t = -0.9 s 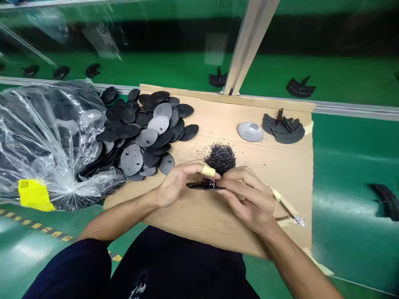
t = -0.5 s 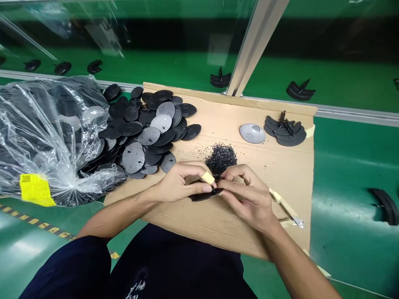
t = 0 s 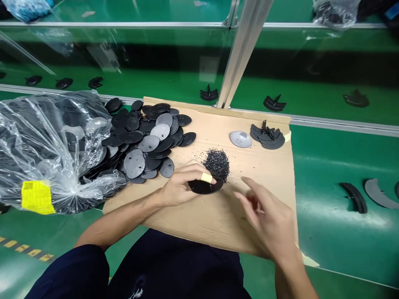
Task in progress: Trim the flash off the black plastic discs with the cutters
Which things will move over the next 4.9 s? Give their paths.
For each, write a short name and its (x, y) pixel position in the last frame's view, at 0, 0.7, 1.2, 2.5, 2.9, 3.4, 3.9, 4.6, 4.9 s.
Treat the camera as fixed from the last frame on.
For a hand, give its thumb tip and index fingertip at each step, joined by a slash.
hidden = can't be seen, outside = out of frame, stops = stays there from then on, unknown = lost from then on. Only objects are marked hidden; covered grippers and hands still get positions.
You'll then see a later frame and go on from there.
yellow-handled cutters: (268, 200) (266, 201) (273, 188) hidden hidden hidden (223, 167) (228, 172) (229, 173)
black plastic disc assembly: (206, 184) (200, 180) (203, 174) hidden hidden hidden (205, 166) (207, 172) (209, 173)
left hand: (211, 188)/(214, 183) (200, 186)/(196, 195) (206, 179)/(206, 167) unknown
right hand: (236, 192)/(238, 177) (269, 204)/(276, 194) (280, 195)/(265, 180) unknown

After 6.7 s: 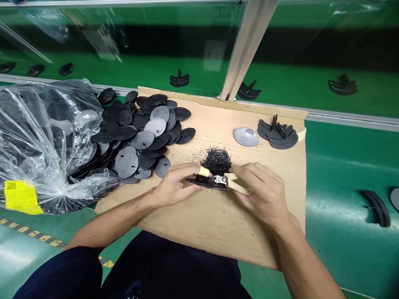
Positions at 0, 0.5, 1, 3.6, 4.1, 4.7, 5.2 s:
yellow-handled cutters: (229, 182) (231, 184) (243, 171) hidden hidden hidden hidden
black plastic disc assembly: (206, 183) (207, 185) (206, 175) (122, 61) stops
left hand: (207, 184)/(211, 177) (209, 186)/(212, 178) (203, 177)/(203, 176) (63, 56)/(56, 52) (77, 66)/(72, 63) (73, 32)/(87, 44) unknown
right hand: (230, 176)/(227, 172) (236, 174)/(233, 174) (247, 168)/(241, 158) unknown

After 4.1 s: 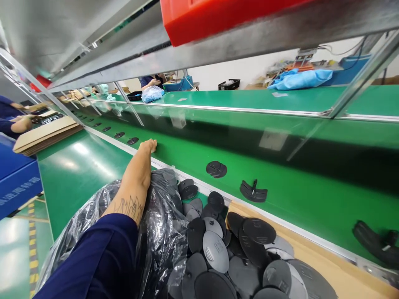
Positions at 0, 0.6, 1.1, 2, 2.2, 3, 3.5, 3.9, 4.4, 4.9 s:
left hand: (158, 150)/(156, 146) (195, 183)/(198, 185) unknown

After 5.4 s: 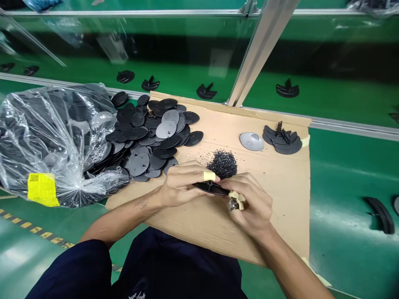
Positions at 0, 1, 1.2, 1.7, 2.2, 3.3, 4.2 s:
yellow-handled cutters: (235, 202) (233, 203) (236, 207) (240, 198) (235, 186) (241, 192) (258, 204)
left hand: (216, 190)/(223, 179) (216, 188)/(224, 181) (215, 188)/(221, 183) (220, 192)/(224, 183) (218, 188)/(222, 179) (220, 184)/(222, 175) (207, 178)/(221, 176)
right hand: (225, 189)/(220, 187) (221, 191)/(219, 189) (223, 191)/(220, 192) (225, 189)/(225, 184) (231, 183)/(227, 177) (232, 187)/(232, 182) (238, 192)/(238, 188)

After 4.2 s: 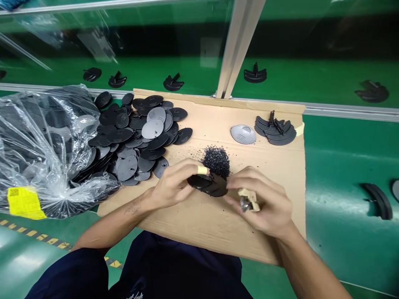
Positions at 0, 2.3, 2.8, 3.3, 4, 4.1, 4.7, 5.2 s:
yellow-handled cutters: (247, 201) hidden hidden (243, 184) (248, 169) (249, 169) (244, 175) (237, 176)
curved black plastic part with stem: (208, 184) (197, 65) (183, 73) stops
curved black plastic part with stem: (117, 81) (117, 81) (123, 65) (129, 46) (214, 179) (217, 176) (221, 177) (214, 180)
black oval plastic disc: hidden hidden hidden hidden hidden (157, 147) (202, 155) (214, 170)
left hand: (196, 177)/(210, 173) (202, 70)/(201, 65) (133, 57)/(125, 51) (150, 53)/(153, 48) (158, 142)/(156, 143) (156, 139)/(158, 141) (198, 165)/(195, 149) (211, 183)/(215, 162)

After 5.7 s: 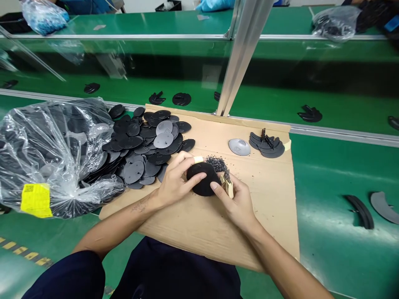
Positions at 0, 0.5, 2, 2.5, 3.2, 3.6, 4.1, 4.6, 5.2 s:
yellow-handled cutters: (228, 185) (228, 186) (227, 198) (225, 200) (224, 198) (224, 185) (221, 190) (222, 183) (222, 205)
curved black plastic part with stem: (203, 179) (203, 179) (202, 192) (204, 190) (200, 190) (200, 185) (200, 190) (204, 187) (202, 187)
left hand: (204, 172)/(205, 160) (204, 174)/(210, 163) (206, 192)/(212, 182) (211, 195)/(213, 181) (208, 195)/(211, 182) (207, 190)/(210, 179) (209, 196)/(211, 186) (204, 183)/(206, 179) (199, 179)/(208, 178)
right hand: (210, 179)/(212, 181) (211, 180)/(210, 178) (216, 189)/(209, 189) (216, 191)/(207, 189) (210, 192)/(206, 189) (219, 181)/(212, 174) (221, 181)/(214, 182) (230, 178)/(221, 174) (219, 191)/(212, 190)

